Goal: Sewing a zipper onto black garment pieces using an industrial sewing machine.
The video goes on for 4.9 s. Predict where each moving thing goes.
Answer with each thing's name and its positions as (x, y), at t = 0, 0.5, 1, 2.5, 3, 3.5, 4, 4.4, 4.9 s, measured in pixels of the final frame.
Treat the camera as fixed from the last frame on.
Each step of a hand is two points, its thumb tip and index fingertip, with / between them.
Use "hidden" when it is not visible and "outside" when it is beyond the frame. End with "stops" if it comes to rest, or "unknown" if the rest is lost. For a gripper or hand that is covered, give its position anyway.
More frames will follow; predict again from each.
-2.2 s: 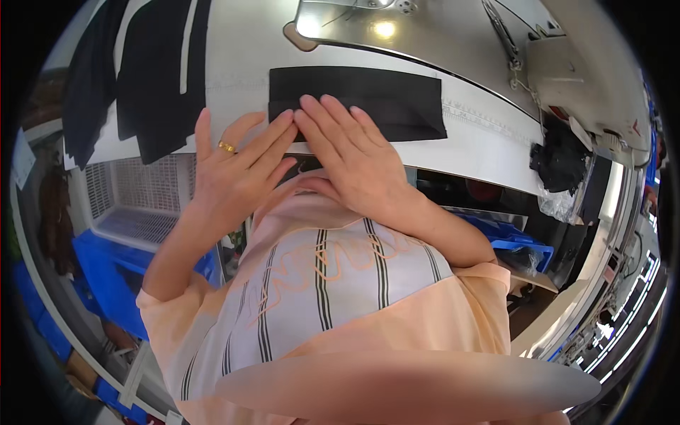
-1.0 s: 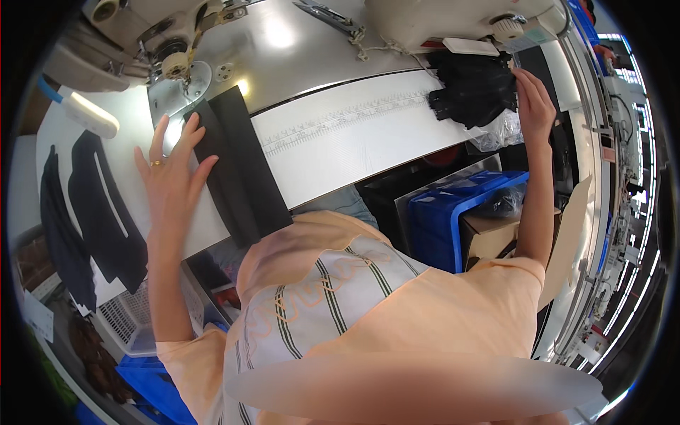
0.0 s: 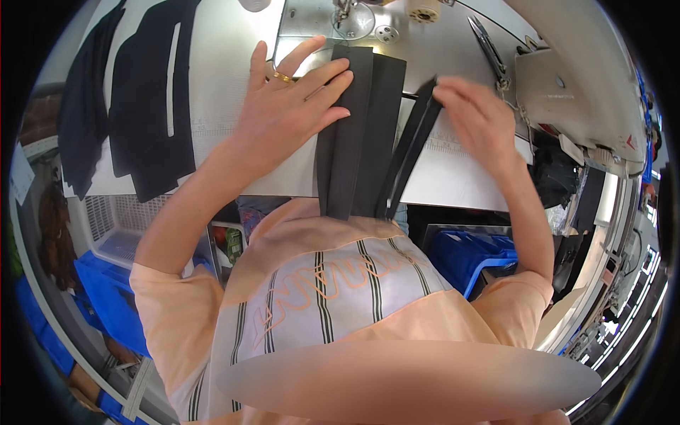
folded black rectangular fabric strip: (359, 130) (371, 134) (374, 132) (373, 133) (375, 126) (373, 143) (372, 137) (372, 134) (418, 148)
black zipper with metal teeth: (409, 143) (347, 132) (350, 131) (350, 135) (347, 128) (347, 136) (349, 129) (353, 122) (405, 139)
black garment panel with pocket slot: (152, 96) (152, 96) (152, 96) (152, 96) (152, 96) (152, 96) (152, 96) (149, 105) (213, 124)
left hand: (335, 112)/(350, 78) (325, 106)/(334, 85) (323, 109)/(343, 78) (341, 99)/(338, 68) (344, 100)/(337, 56) (341, 129)/(336, 59) (296, 130)/(301, 83) (155, 175)/(159, 133) (215, 203)/(222, 178)
right hand: (444, 104)/(434, 86) (369, 87)/(362, 74) (375, 87)/(362, 69) (358, 88)/(354, 56) (354, 207)/(347, 191) (363, 112)/(363, 79) (359, 111)/(361, 73) (363, 107)/(361, 71) (420, 128)/(427, 94)

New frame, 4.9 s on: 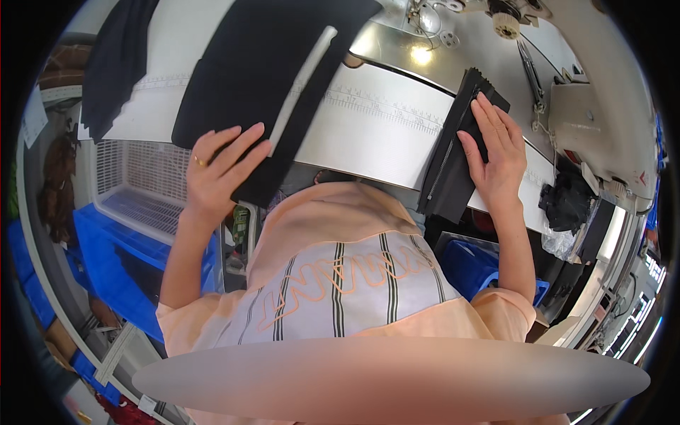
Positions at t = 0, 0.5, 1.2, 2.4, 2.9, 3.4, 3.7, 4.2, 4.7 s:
folded black rectangular fabric strip: (457, 151) (457, 157) (431, 156) (432, 155) (432, 156) (431, 155) stops
black zipper with metal teeth: (446, 140) (447, 143) hidden (400, 114) (400, 112) stops
black garment panel with pocket slot: (266, 85) (346, 100) (349, 104) (349, 115) (349, 114) (348, 114) (349, 113) (353, 100) (354, 114)
left hand: (248, 167)/(262, 141) (337, 186)/(354, 166) (350, 202)/(364, 153) (345, 195)/(365, 179) (343, 195)/(364, 179) (345, 195)/(365, 178) (345, 204)/(369, 177) (351, 232)/(368, 182) (393, 71)/(410, 52)
right hand: (460, 133)/(473, 102) (461, 130)/(475, 101) (426, 119)/(439, 89) (433, 100)/(427, 71) (435, 102)/(431, 69) (432, 102)/(428, 70) (429, 103)/(429, 73) (428, 112)/(430, 79) (428, 116)/(429, 80)

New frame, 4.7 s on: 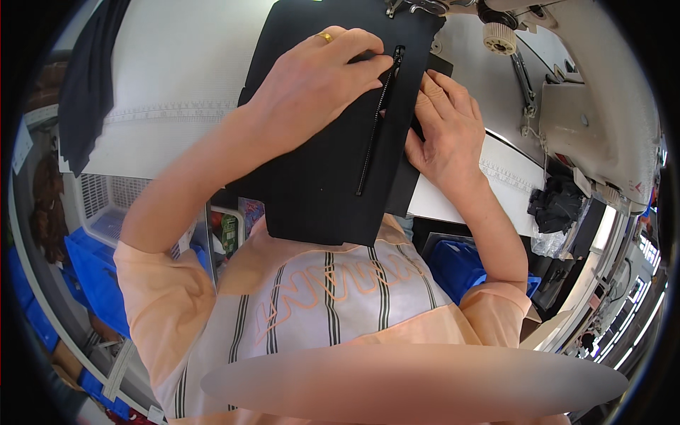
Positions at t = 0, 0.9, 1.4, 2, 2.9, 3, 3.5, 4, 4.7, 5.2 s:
folded black rectangular fabric strip: (407, 170) (407, 165) (410, 147) (411, 137) (421, 107) stops
black zipper with metal teeth: (377, 122) (377, 125) (377, 104) (378, 95) stops
black garment panel with pocket slot: (331, 125) (331, 125) (331, 110) (332, 104) stops
left hand: (368, 84)/(386, 61) (374, 90)/(387, 60) (375, 69)/(385, 41) (373, 65)/(387, 35) (379, 71)/(384, 30) stops
right hand: (409, 126)/(409, 88) (407, 125)/(408, 85) (397, 96)/(405, 61) (400, 94)/(406, 53) (657, 196)/(655, 194) (656, 194)/(652, 191) (650, 203)/(645, 195) stops

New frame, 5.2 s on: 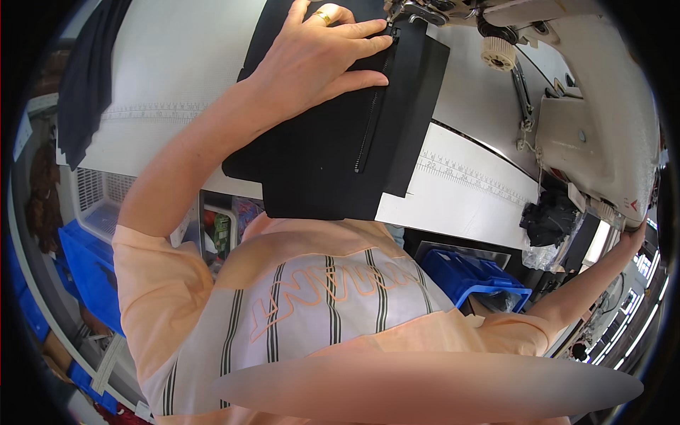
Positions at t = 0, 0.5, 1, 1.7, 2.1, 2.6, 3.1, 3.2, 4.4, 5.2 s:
folded black rectangular fabric strip: (415, 119) (418, 120) (417, 126) (416, 128) (415, 127) (419, 117) (421, 110) (420, 110) (421, 101) (421, 87)
black zipper with metal teeth: (374, 104) (376, 105) (377, 104) (378, 105) (380, 107) (380, 98) (378, 87) (378, 87) (379, 79) (370, 124)
black garment panel with pocket slot: (327, 110) (328, 111) (328, 110) (331, 112) (331, 112) (331, 107) (333, 100) (332, 99) (317, 91) (307, 81)
left hand: (379, 82)/(383, 38) (375, 78)/(384, 39) (376, 77)/(391, 40) (372, 85)/(382, 52) (375, 96)/(386, 52) (377, 85)/(389, 41) (381, 78)/(386, 40) (379, 78)/(384, 42) (329, 217)/(348, 147) (358, 103)/(339, 87)
right hand: (644, 214)/(639, 206) (603, 193)/(616, 172) (395, 63)/(410, 20) (398, 68)/(406, 46) (399, 67)/(407, 45) (408, 60)/(407, 35) (408, 46)/(411, 23) (404, 37)/(413, 13) (380, 187)/(377, 172) (370, 152)/(365, 141)

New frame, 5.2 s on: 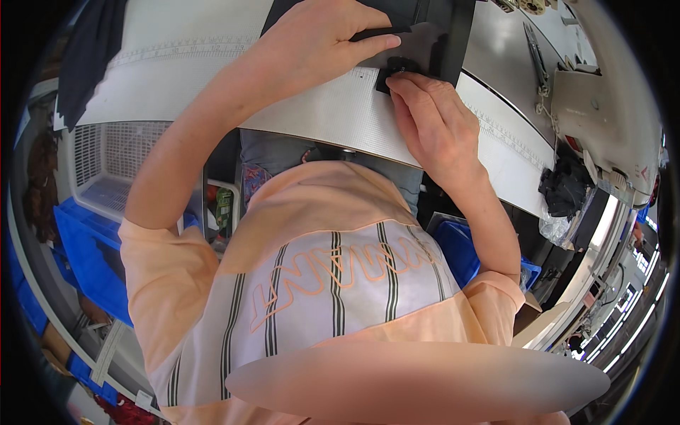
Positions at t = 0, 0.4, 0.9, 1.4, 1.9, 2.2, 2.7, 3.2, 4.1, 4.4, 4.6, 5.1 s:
folded black rectangular fabric strip: (452, 37) (453, 38) (453, 38) (453, 39) (450, 49) (451, 51) (452, 53) (451, 45) (455, 38) (456, 33) (458, 23) (460, 12)
black zipper with metal teeth: (401, 69) (400, 73) (401, 72) (401, 71) (412, 29) (411, 31) (411, 31) (411, 31) (414, 19) (417, 13) (419, 4) outside
black garment panel with pocket slot: (340, 21) (341, 21) (339, 24) (340, 23) (349, 33) (349, 33) (350, 33) (349, 35) (359, 28) (360, 23) (363, 13) outside
left hand: (394, 44)/(370, 32) (391, 49)/(372, 36) (389, 49)/(375, 37) (383, 55)/(371, 42) (346, 112)/(375, 90) (351, 113)/(375, 97) (350, 111)/(373, 96) (345, 128)/(375, 98) (382, 62)/(396, 30) (386, 56)/(400, 24) (390, 44)/(403, 13) (395, 19)/outside
right hand: (398, 99)/(397, 84) (399, 110)/(394, 92) (400, 106)/(397, 91) (398, 112)/(393, 92) (376, 148)/(385, 123) (374, 150)/(386, 133) (375, 150)/(384, 131) (421, 118)/(419, 91) (405, 123)/(395, 91) (405, 118)/(398, 83) (407, 108)/(401, 71) (414, 68)/(412, 30)

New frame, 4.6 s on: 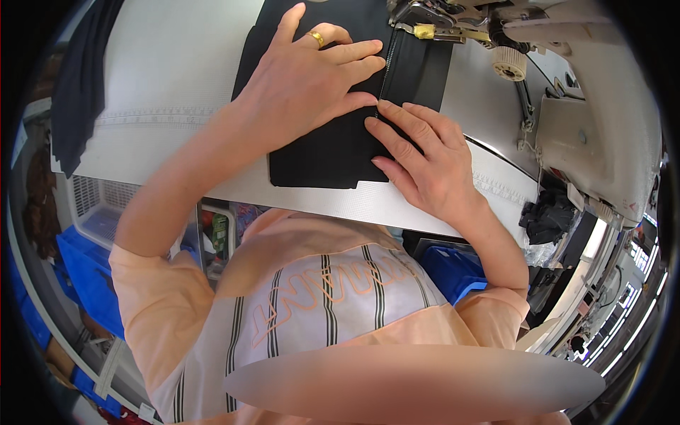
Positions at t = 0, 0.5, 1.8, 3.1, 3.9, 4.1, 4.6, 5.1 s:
folded black rectangular fabric strip: (433, 66) (437, 52) (439, 35) (438, 78) (435, 97) (436, 92) (444, 100) (449, 91)
black zipper with metal teeth: (392, 48) (395, 40) hidden hidden (448, 62) (448, 59) (456, 64) (464, 68)
black garment panel with pocket slot: (334, 64) (334, 45) (352, 15) (439, 41) (444, 48) (442, 42) (475, 68) (477, 59)
left hand: (362, 95)/(376, 60) (368, 65)/(381, 38) (370, 58)/(387, 37) (362, 55)/(374, 32) (341, 27)/(365, 11) (331, 17)/(348, 0) (360, 51)/(381, 40) (386, 38)/(387, 35)
right hand: (381, 160)/(372, 127) (389, 117)/(385, 80) (396, 79)/(407, 44) (434, 113)/(444, 83) (616, 218)/(625, 212) (648, 199)/(648, 193) (597, 165)/(596, 161) (611, 187)/(615, 188)

